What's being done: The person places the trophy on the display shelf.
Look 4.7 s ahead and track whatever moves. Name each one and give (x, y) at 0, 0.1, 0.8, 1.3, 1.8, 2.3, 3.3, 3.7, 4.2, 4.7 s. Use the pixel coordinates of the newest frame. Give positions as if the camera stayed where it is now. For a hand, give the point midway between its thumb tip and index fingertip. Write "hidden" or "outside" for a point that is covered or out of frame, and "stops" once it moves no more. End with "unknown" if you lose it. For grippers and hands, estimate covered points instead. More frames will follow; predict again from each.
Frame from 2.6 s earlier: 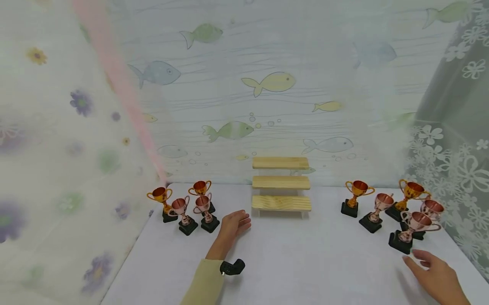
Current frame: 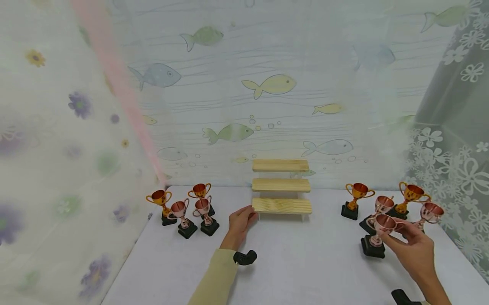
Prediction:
rose-gold trophy with black base: (379, 235) (372, 234) (316, 204) (290, 169) (269, 153) (261, 150) stops
right hand: (380, 224) (374, 223) (317, 193) (290, 160) (268, 143) (261, 139) (264, 143) (286, 157) (326, 170) (381, 183)

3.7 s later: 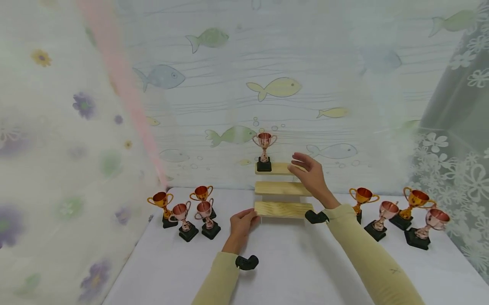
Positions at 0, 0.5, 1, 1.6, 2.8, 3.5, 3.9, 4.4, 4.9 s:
rose-gold trophy with black base: (381, 220) (381, 220) (381, 220) (381, 220) (382, 230) (351, 224) (329, 205) (308, 171) (294, 150)
right hand: (289, 160) (330, 174) (386, 188) (384, 202) (383, 217) (350, 210) (329, 192) (309, 160) (293, 140)

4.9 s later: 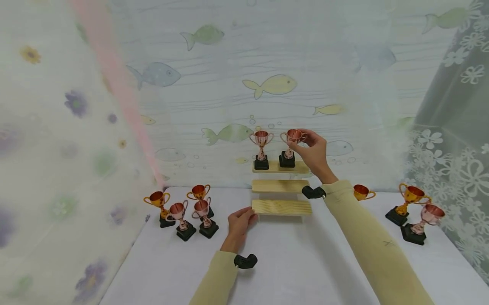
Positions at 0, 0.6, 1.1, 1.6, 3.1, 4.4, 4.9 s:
gold trophy with black base: (359, 197) (359, 197) (359, 197) (359, 197) (359, 197) (356, 205) (340, 207)
right hand: (290, 138) (284, 138) (281, 139) (281, 141) (361, 183) (358, 194) (339, 195)

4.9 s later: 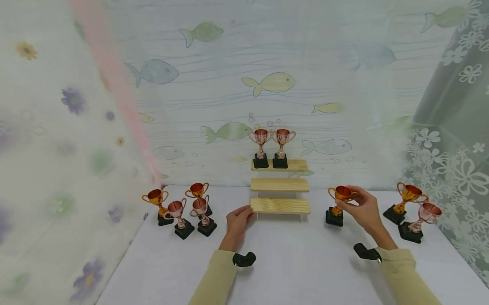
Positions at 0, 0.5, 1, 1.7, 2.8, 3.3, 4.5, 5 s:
gold trophy with black base: (338, 206) (326, 184) (314, 160) (303, 148) stops
right hand: (337, 194) (326, 174) (314, 149) (303, 138) (303, 141) (326, 150) (433, 200) (423, 209)

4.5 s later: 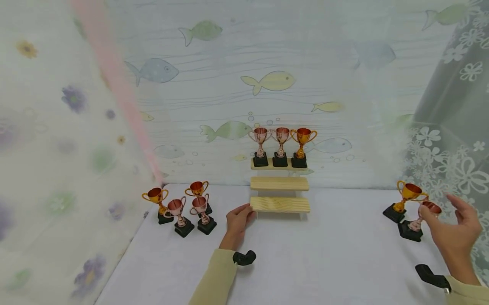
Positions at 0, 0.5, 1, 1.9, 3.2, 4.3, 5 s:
rose-gold trophy with black base: (419, 221) (419, 221) (419, 221) (418, 227) (333, 177) (308, 167) (303, 169)
right hand: (433, 199) (423, 208) (425, 207) (421, 213) (339, 166) (311, 156) (304, 157)

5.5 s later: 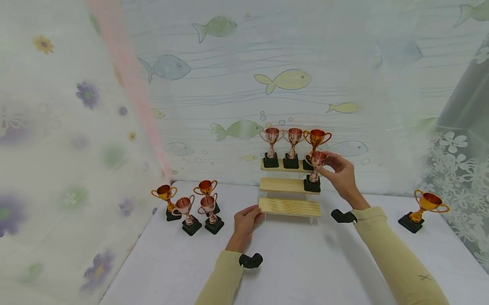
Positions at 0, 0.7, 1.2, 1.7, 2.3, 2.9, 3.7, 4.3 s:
gold trophy with black base: (420, 213) (420, 213) (420, 213) (420, 213) (419, 214) (414, 212) (392, 200) (357, 206)
right hand: (318, 160) (342, 178) (420, 178) (435, 194) (426, 201) (422, 200) (396, 188) (360, 194)

